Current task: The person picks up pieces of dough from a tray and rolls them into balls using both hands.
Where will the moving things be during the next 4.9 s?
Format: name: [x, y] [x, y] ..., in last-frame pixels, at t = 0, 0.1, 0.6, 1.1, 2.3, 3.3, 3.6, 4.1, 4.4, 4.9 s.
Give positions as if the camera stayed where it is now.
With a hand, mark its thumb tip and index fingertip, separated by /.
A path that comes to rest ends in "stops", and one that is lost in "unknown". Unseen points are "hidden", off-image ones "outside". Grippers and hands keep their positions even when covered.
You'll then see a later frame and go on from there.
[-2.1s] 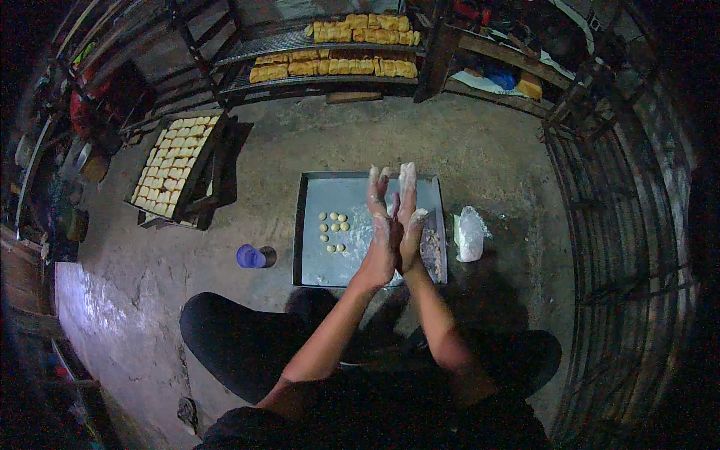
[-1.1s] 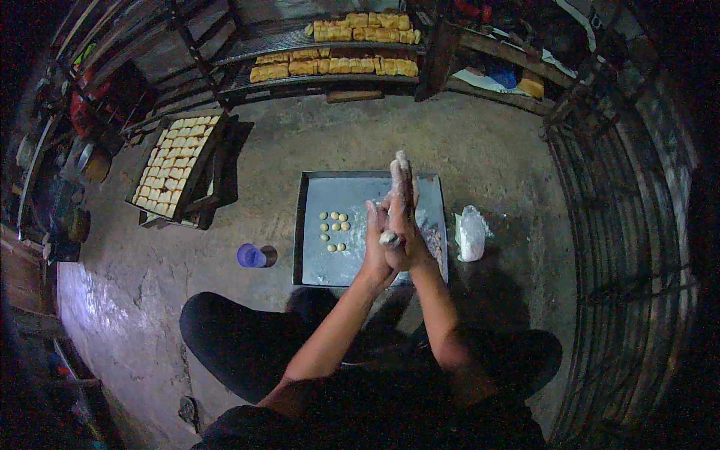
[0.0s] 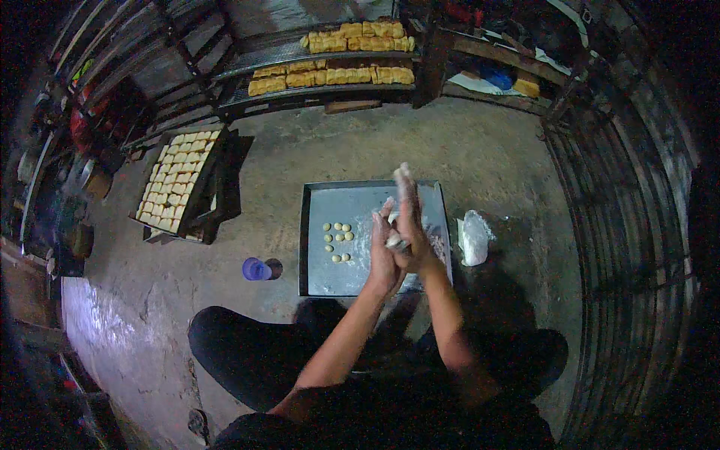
small round dough ball: hidden hidden hidden hidden hidden [357, 239] [354, 236] [355, 236] [348, 224] [346, 270]
left hand: [371, 213]/[394, 201] [361, 211]/[387, 194] [367, 210]/[393, 194] [388, 212]/[398, 200] [350, 204]/[386, 194] [315, 212]/[358, 183] [326, 204]/[368, 191] [330, 206]/[371, 197] [302, 209]/[332, 201] [256, 218]/[280, 204]
right hand: [391, 245]/[402, 173] [390, 240]/[407, 173] [390, 239]/[408, 169] [378, 260]/[392, 177] [386, 233]/[397, 178] [377, 247]/[362, 222] [370, 247]/[353, 227] [372, 245]/[357, 226] [358, 235]/[352, 220] [347, 272]/[350, 266]

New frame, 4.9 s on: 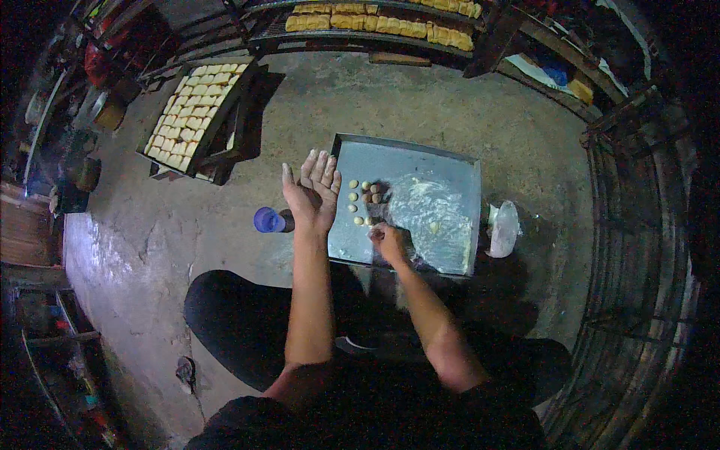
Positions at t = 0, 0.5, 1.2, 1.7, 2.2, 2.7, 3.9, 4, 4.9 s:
small pale dough piece: [433, 227] [433, 227] [435, 226] [436, 199] [427, 209] [427, 209] [421, 209] [420, 209] [409, 203]
left hand: [284, 163]/[315, 150] [290, 163]/[320, 153] [314, 153]/[340, 152] [372, 184]/[385, 193] [424, 205]/[423, 211] [428, 207]/[424, 213] [426, 209]/[429, 209] [433, 213]/[434, 213] [419, 203]/[423, 208]
right hand: [371, 234]/[375, 228] [378, 231]/[382, 223] [433, 229]/[442, 222] [430, 206]/[434, 193] [432, 218]/[430, 196] [430, 220]/[427, 205] [470, 210]/[468, 202] [471, 210]/[468, 204] [420, 227]/[417, 189]

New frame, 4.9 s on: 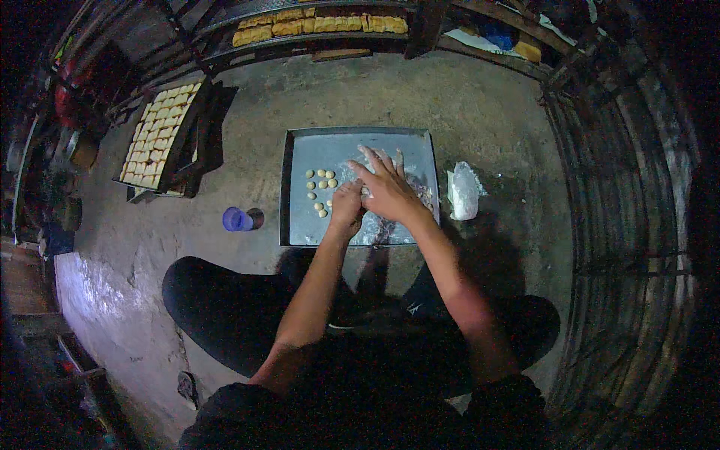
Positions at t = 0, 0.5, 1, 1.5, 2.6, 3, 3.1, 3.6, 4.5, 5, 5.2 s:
small pale dough piece: [348, 177] [337, 173] hidden hidden [323, 188] [305, 186] [307, 187] [305, 190] [316, 194] [329, 188] [331, 186]
left hand: [360, 176]/[365, 180] [308, 159]/[337, 141] [326, 159]/[329, 139] [297, 140]/[344, 124] [300, 164]/[326, 145] [275, 162]/[306, 140] [275, 163]/[306, 142] [275, 169]/[306, 149] [287, 174]/[317, 158] [305, 162]/[334, 141] [307, 158]/[334, 139]
right hand: [364, 198]/[351, 162] [356, 175]/[362, 142] [321, 209]/[321, 152] [330, 225]/[322, 160] [361, 146]/[365, 123] [388, 232]/[386, 218] [387, 236]/[385, 222] [379, 239]/[375, 236] [381, 211]/[382, 207] [335, 194]/[326, 179] [338, 194]/[329, 174]

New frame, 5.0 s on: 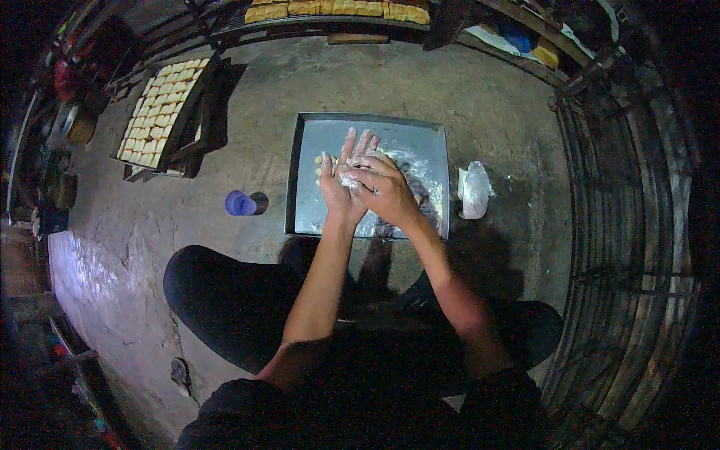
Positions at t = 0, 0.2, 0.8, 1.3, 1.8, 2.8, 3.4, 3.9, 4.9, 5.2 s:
left hand: [324, 150]/[356, 130] [328, 146]/[356, 128] [333, 141]/[360, 125] [337, 142]/[346, 129] [335, 145]/[353, 138] [329, 150]/[345, 143] [332, 149]/[348, 145] [339, 146]/[355, 142] [335, 148]/[351, 145] [331, 151]/[347, 148]
right hand: [355, 186]/[346, 170] [358, 187]/[350, 166] [357, 184]/[350, 156] [374, 162]/[374, 153] [394, 146]/[398, 155] [434, 216]/[441, 213] [433, 214]/[441, 216] [440, 214]/[443, 207] [440, 211]/[441, 206] [432, 208]/[434, 205]

